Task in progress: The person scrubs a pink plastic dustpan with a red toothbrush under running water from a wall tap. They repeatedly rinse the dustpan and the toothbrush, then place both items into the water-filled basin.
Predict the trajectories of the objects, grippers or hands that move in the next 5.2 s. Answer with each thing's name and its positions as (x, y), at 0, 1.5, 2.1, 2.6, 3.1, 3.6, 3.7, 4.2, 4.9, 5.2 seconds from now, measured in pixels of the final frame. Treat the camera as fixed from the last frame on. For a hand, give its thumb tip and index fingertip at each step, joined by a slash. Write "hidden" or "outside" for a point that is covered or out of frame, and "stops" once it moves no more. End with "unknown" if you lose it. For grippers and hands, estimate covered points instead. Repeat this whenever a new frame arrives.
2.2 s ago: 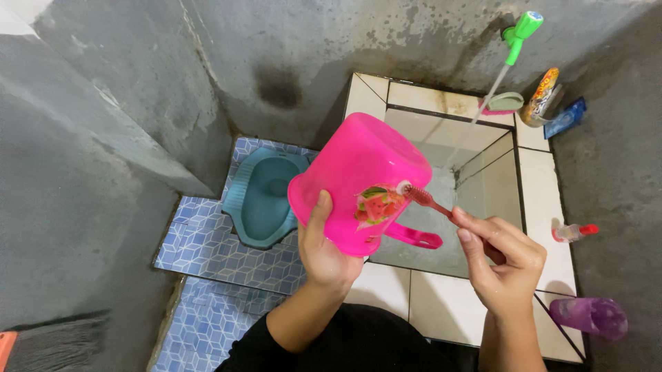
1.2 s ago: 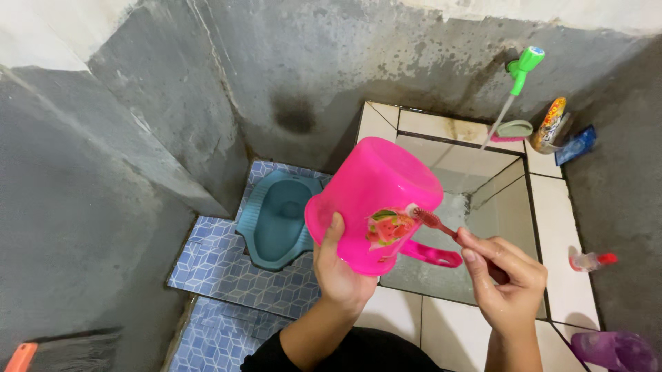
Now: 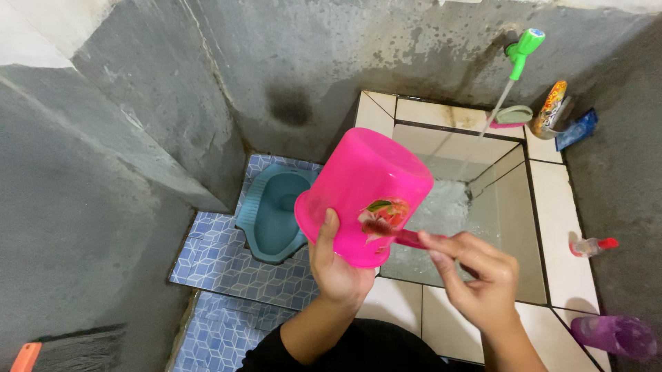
pink plastic water scoop with watermelon sticker: (363, 197) (380, 175) (398, 186) (385, 168) (372, 168) (376, 170) stops
red toothbrush: (418, 239) (413, 251) (454, 218) (430, 228) (407, 245) (409, 238) (403, 246) (402, 244) (409, 243) (460, 205)
left hand: (327, 209)/(340, 186) (326, 183)/(363, 164) (327, 187)/(382, 159) (313, 198)/(366, 152) (307, 197)/(349, 154) (313, 200)/(358, 158) (315, 199)/(358, 159) (312, 200)/(358, 160) (317, 196)/(360, 159) (320, 201)/(357, 158)
right hand: (436, 247)/(429, 229) (425, 259)/(419, 242) (464, 238)/(465, 215) (444, 239)/(439, 223) (423, 257)/(415, 241) (431, 247)/(425, 231) (420, 254)/(413, 242) (424, 253)/(418, 237) (427, 248)/(421, 232) (470, 220)/(471, 203)

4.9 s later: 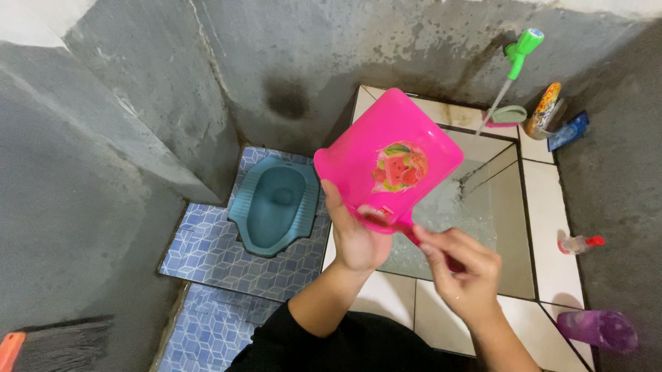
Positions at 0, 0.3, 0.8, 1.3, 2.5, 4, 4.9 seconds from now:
pink plastic water scoop with watermelon sticker: (389, 160) (385, 163) (384, 159) (388, 158) (382, 161) (370, 173) (325, 225)
red toothbrush: (412, 235) (462, 197) (434, 230) (406, 246) (408, 226) (401, 239) (386, 236)
left hand: (323, 185)/(366, 149) (326, 189)/(364, 148) (317, 182)/(366, 158) (318, 196)/(364, 156) (353, 222)/(398, 193) (305, 194)/(349, 161) (297, 218)/(321, 209)
right hand: (429, 239)/(424, 224) (472, 212)/(474, 195) (444, 243)/(441, 226) (418, 255)/(413, 238) (429, 243)/(424, 225) (418, 250)/(409, 236) (389, 249)/(382, 243)

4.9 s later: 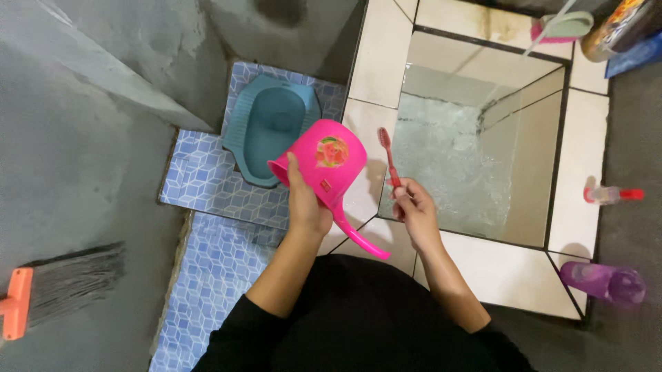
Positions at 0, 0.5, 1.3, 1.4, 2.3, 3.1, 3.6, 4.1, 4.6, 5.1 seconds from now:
pink plastic water scoop with watermelon sticker: (322, 162) (323, 166) (421, 114) (423, 113) (347, 125) (328, 128) (419, 112) (434, 113) (398, 107) (338, 140)
red toothbrush: (394, 176) (367, 194) (365, 216) stops
left hand: (288, 155)/(318, 142) (298, 158)/(322, 149) (402, 104)/(417, 104) (404, 103)/(418, 103) (317, 129)/(343, 108) (300, 136)/(322, 114) (396, 108)/(414, 102) (415, 106)/(432, 103) (378, 109)/(393, 97) (316, 148)/(336, 130)
right hand: (396, 189)/(388, 182) (363, 207)/(370, 198) (475, 114)/(472, 104) (468, 114)/(464, 104) (360, 71)/(357, 89) (354, 62)/(340, 75) (492, 93)/(482, 80) (477, 124)/(475, 114) (450, 62)/(438, 72) (355, 104)/(350, 108)

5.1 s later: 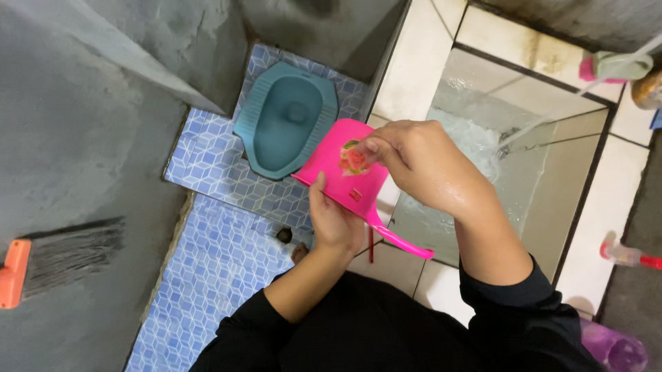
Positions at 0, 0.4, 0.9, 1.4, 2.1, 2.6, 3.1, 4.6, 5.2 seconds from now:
pink plastic water scoop with watermelon sticker: (345, 166) (297, 195) (320, 209) (398, 195) (405, 186) (398, 162) (390, 168) (403, 210) (398, 207)
red toothbrush: (371, 240) (371, 240) (400, 221) (430, 315) (428, 298) (419, 301) (562, 300) (578, 321) (558, 336)
left hand: (320, 174)/(345, 154) (277, 199)/(295, 177) (294, 215)/(316, 194) (315, 225)/(387, 183) (314, 237)/(392, 185) (347, 238)/(406, 198) (355, 231)/(357, 183) (359, 255)/(372, 225) (354, 248)/(365, 229)
right hand: (369, 144)/(364, 145) (384, 210)/(379, 197) (397, 230)/(399, 210) (459, 321)/(450, 297) (449, 302)/(446, 281) (450, 303)/(446, 284) (552, 311)/(576, 282) (590, 318)/(602, 297) (585, 318)/(591, 299)

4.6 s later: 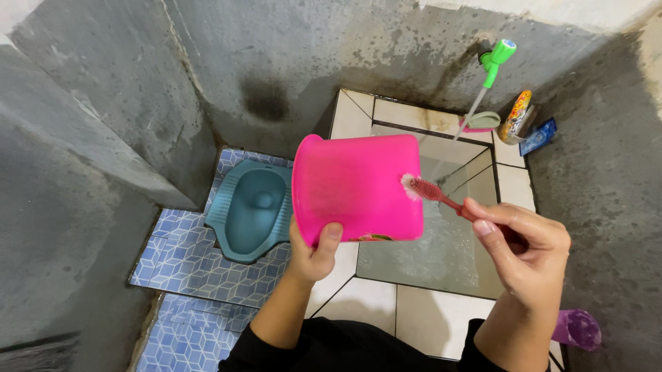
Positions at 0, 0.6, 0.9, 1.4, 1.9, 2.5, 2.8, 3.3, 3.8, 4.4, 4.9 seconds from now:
pink plastic water scoop with watermelon sticker: (358, 188) (355, 191) (354, 192) (340, 188) (348, 190) (351, 197) (346, 193) (346, 190) (350, 180) (352, 172) (350, 172)
red toothbrush: (462, 211) (462, 230) (457, 198) (454, 221) (452, 211) (459, 191) (443, 222) (454, 195) (447, 188) (422, 201) (396, 226)
left hand: (337, 224)/(341, 207) (333, 226)/(338, 213) (326, 223)/(327, 199) (311, 219)/(311, 195) (322, 221)/(324, 202) (323, 229)/(324, 204) (314, 219)/(317, 194) (319, 220)/(321, 209) (335, 206)/(336, 213) (355, 214)/(362, 207) (351, 211)/(363, 199)
right hand: (479, 224)/(476, 206) (479, 229)/(475, 213) (474, 213)/(472, 196) (467, 219)/(465, 203) (466, 216)/(462, 201) (471, 198)/(470, 183) (457, 223)/(453, 207) (465, 201)/(464, 184) (457, 201)/(458, 186) (432, 214)/(431, 199) (412, 233)/(410, 217)

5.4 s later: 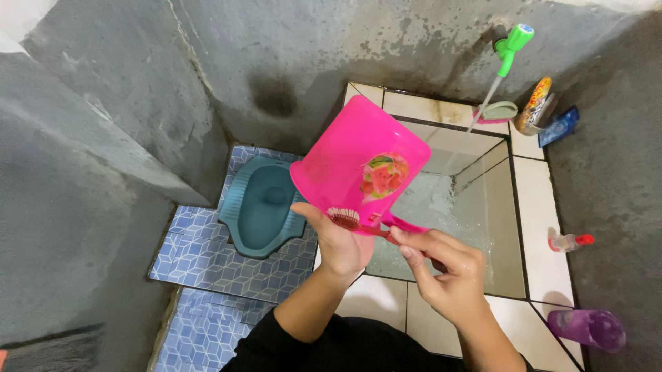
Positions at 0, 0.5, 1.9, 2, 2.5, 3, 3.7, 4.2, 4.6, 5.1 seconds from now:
pink plastic water scoop with watermelon sticker: (361, 165) (361, 164) (349, 175) (345, 179) (348, 183) (359, 182) (348, 175) (359, 181) (358, 182) (364, 188)
red toothbrush: (390, 236) (391, 238) (443, 207) (441, 214) (434, 212) (443, 210) (423, 222) (471, 208) (464, 219) (472, 213)
left hand: (302, 212)/(349, 185) (303, 191)/(353, 155) (356, 214)/(352, 192) (354, 216)/(349, 193) (352, 220)/(346, 196) (365, 217)/(363, 195) (350, 212)/(345, 188) (367, 227)/(362, 201) (366, 233)/(365, 212) (362, 239)/(362, 217)
right hand: (412, 239)/(408, 222) (406, 243)/(401, 228) (446, 220)/(448, 207) (449, 220)/(451, 205) (442, 217)/(444, 203) (451, 219)/(453, 205) (438, 228)/(437, 214) (481, 218)/(484, 202) (474, 228)/(479, 210) (487, 217)/(487, 200)

